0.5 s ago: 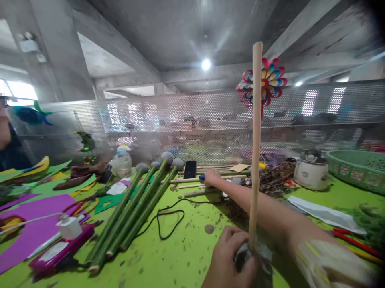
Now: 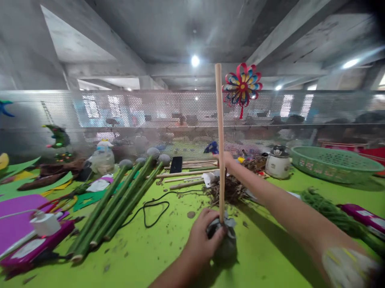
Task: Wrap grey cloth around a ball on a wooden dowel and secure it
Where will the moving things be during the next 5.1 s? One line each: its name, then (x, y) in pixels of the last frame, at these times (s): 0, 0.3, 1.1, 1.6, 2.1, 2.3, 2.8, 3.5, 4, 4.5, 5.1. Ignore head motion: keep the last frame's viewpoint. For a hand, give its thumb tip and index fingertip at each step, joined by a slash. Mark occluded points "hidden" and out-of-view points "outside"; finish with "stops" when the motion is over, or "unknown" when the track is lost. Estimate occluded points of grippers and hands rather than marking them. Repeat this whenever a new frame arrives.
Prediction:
blue hot glue gun: (212, 148) (252, 157) (258, 203) (255, 205) (256, 205) (255, 206) (256, 206) (255, 205) (255, 204) (253, 202) (253, 201)
wooden dowel with grey cloth-wrapped ball: (221, 164) (219, 156) (216, 148) (217, 149) (219, 147) (219, 147) (220, 146) (222, 146) stops
right hand: (212, 153)/(213, 152) (252, 167)/(246, 160) (267, 209)/(266, 222) (261, 212)/(269, 224) (262, 212)/(269, 220) (262, 215)/(269, 221) (263, 214)/(271, 221) (262, 211)/(266, 224) (262, 212)/(269, 221) (262, 205)/(258, 219) (262, 204)/(262, 220)

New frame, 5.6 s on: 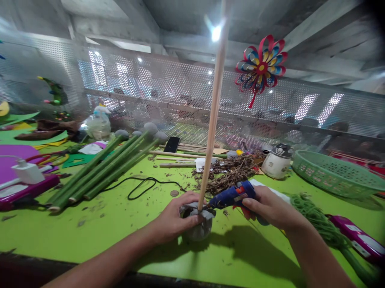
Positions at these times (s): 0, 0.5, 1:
blue hot glue gun: (236, 194) (236, 199) (238, 204)
right hand: (241, 202)/(245, 215) (241, 207)/(251, 220) (241, 214)/(247, 215)

